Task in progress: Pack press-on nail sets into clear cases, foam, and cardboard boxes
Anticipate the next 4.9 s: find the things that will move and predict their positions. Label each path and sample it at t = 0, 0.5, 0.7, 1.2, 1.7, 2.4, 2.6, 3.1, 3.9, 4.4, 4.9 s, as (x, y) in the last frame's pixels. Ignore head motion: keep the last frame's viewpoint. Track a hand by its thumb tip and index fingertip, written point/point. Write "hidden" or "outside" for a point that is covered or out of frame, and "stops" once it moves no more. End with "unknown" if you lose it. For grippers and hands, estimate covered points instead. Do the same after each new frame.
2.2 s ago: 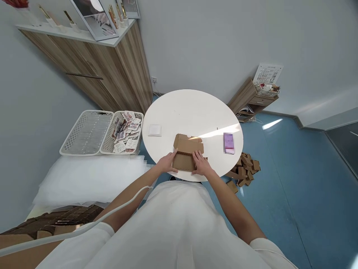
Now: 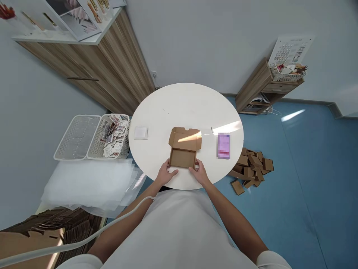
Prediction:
brown cardboard mailer box: (184, 148) (189, 144) (188, 143) (188, 142) (188, 142) (188, 142) (188, 142) (188, 142) (188, 142) (188, 142) (187, 145)
white foam-wrapped packet: (140, 133) (140, 133) (140, 133) (140, 133) (140, 133) (144, 136) (146, 142) (176, 145) (187, 153) (186, 154) (185, 157)
left hand: (177, 170)/(170, 158) (182, 168)/(173, 154) (183, 169)/(172, 155) (169, 163)/(161, 153) (140, 141)/(133, 135) (140, 140)/(141, 136) (141, 144)/(142, 141) (170, 151)/(170, 146) (185, 161)/(184, 155) (183, 160)/(182, 153) unknown
right hand: (191, 169)/(196, 160) (194, 165)/(200, 155) (193, 165)/(200, 154) (193, 160)/(204, 151) (148, 139)/(154, 139) (146, 142)/(149, 137) (148, 147)/(151, 142) (180, 155)/(180, 148) (188, 164)/(188, 157) (189, 162)/(188, 153) (203, 140)/(200, 140)

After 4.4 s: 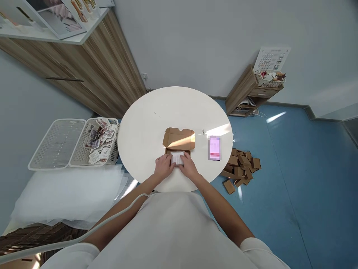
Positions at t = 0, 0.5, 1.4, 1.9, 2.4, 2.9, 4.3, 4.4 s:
brown cardboard mailer box: (178, 146) (178, 149) (176, 155) (176, 161) stops
right hand: (180, 165)/(179, 157) (194, 143)/(191, 143) (194, 150)/(189, 147) (198, 154)/(188, 152) (189, 160)/(187, 155) (186, 166)/(187, 160) (188, 158)/(188, 155) (188, 158)/(187, 158)

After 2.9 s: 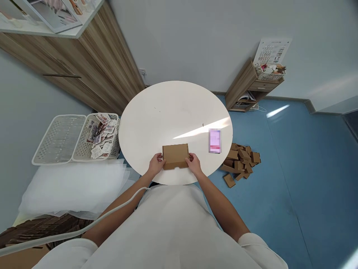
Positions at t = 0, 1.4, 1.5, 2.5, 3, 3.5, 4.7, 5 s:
brown cardboard mailer box: (176, 156) (176, 153) (176, 153) (177, 153) (177, 154) (177, 154) (177, 168) (184, 173)
left hand: (166, 160)/(162, 153) (168, 153)/(165, 146) (168, 153)/(165, 145) (165, 151)/(165, 146) (164, 150)/(166, 148) (166, 155)/(165, 150) (168, 168)/(165, 158) (176, 173)/(175, 161)
right hand: (187, 158)/(188, 153) (189, 150)/(188, 148) (189, 150)/(187, 151) unknown

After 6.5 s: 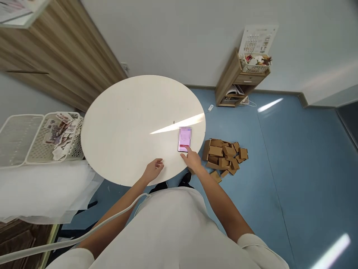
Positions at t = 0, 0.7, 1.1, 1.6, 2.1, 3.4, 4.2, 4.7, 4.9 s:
card of purple press-on nails: hidden hidden hidden hidden hidden (57, 144) (21, 180) (49, 199) (71, 187)
left hand: (163, 165)/(163, 160) (118, 173)/(121, 168) (90, 187)/(92, 181) (42, 200)/(48, 192) (28, 172)/(34, 166) (53, 148)/(56, 147) (2, 182)/(11, 177) (32, 194)/(45, 183) (52, 191)/(66, 181)
right hand: (182, 155)/(186, 147) (156, 155)/(163, 145) (116, 163)/(115, 154) (67, 178)/(69, 173) (52, 162)/(55, 153) (56, 149)/(65, 143) (26, 174)/(37, 162) (50, 201)/(61, 186) (71, 194)/(86, 183)

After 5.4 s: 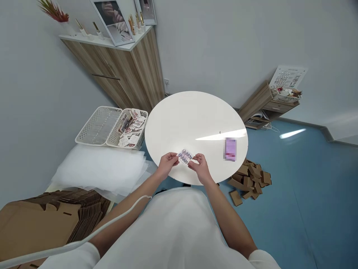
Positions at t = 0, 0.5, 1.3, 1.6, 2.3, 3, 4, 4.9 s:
card of purple press-on nails: (185, 156) (193, 155) (175, 150) (164, 151) (159, 151) (155, 142) stops
left hand: (180, 158)/(178, 157) (190, 161)/(185, 153) (172, 157)/(172, 145) (162, 158)/(161, 146) (157, 158)/(155, 149) (154, 150)/(152, 142) (149, 158)/(145, 152) (111, 185)/(112, 177)
right hand: (191, 162)/(196, 156) (195, 163)/(198, 149) (178, 158)/(182, 146) (165, 157)/(169, 147) (160, 160)/(165, 149) (157, 149)/(164, 142) (158, 154)/(163, 144) (127, 169)/(130, 165)

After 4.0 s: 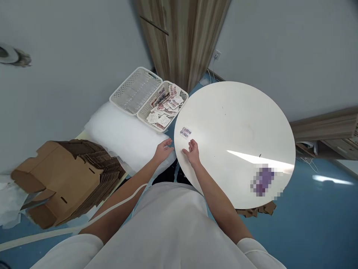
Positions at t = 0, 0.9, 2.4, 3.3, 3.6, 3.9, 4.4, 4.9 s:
clear plastic case: hidden hidden (131, 111) (134, 122) (143, 149) (162, 178) (201, 195) (225, 186)
left hand: (173, 148)/(171, 139) (133, 165)/(136, 155) (126, 114)/(130, 107) (125, 123)/(131, 122) (133, 150)/(139, 144) (156, 174)/(160, 166) (204, 186)/(205, 180) (212, 197)/(219, 171)
right hand: (184, 149)/(192, 139) (152, 156)/(154, 151) (135, 113)/(136, 113) (138, 124)/(143, 120) (149, 154)/(157, 144) (172, 175)/(178, 162) (211, 200)/(214, 186) (237, 190)/(234, 182)

